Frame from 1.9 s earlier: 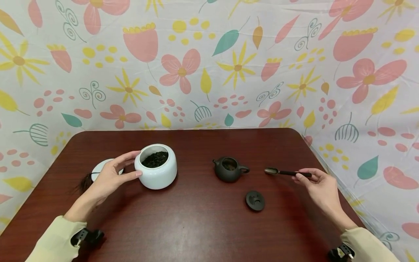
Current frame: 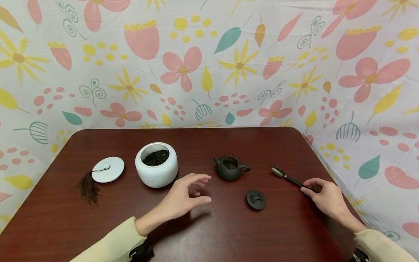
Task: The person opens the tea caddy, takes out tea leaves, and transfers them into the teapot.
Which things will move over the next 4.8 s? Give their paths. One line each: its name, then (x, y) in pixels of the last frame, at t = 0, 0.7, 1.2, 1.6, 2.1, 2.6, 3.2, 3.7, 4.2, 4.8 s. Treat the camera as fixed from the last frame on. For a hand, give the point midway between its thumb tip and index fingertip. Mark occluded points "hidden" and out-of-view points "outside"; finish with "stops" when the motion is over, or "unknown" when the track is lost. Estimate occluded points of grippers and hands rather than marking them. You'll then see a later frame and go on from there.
dark clay teapot lid: (256, 199) (256, 199) (256, 199) (256, 199) (256, 199) (256, 199) (256, 199) (255, 199) (255, 197) (249, 176)
left hand: (218, 188) (228, 171) (228, 165) (229, 163) (229, 163) stops
right hand: (310, 187) (309, 186) (300, 183) (283, 188) (266, 195) (263, 198) (262, 199) (261, 199) (260, 196) (255, 175)

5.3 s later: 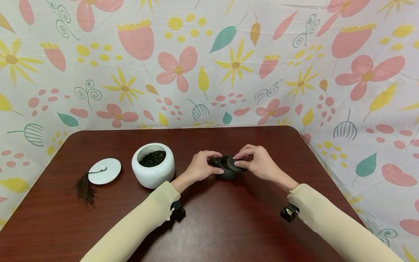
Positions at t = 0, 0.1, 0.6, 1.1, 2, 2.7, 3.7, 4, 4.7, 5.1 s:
dark clay teapot lid: (236, 164) (234, 163) (229, 162) stops
left hand: (230, 163) (230, 163) (230, 163) (230, 163) (230, 163) (228, 162) (213, 167) (196, 167) (144, 159) (127, 157)
right hand: (241, 162) (239, 161) (234, 160) (233, 159) (233, 160) (233, 158) (215, 157) (206, 158) (187, 158) (180, 157)

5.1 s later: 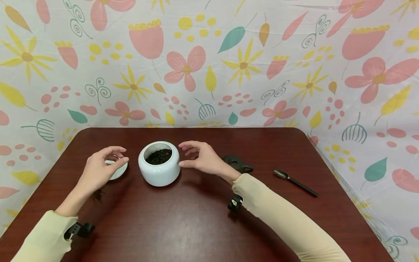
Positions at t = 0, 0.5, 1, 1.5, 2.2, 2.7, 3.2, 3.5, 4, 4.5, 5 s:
white caddy lid with tassel: (115, 168) (115, 168) (112, 167) (112, 167) (112, 162) (114, 154) (131, 153) (140, 152) (151, 148) (157, 150) (158, 150)
left hand: (134, 155) (122, 158) (119, 165) (118, 165) (116, 159) (117, 150) (135, 149) (145, 149) (157, 145) (163, 147) (165, 148)

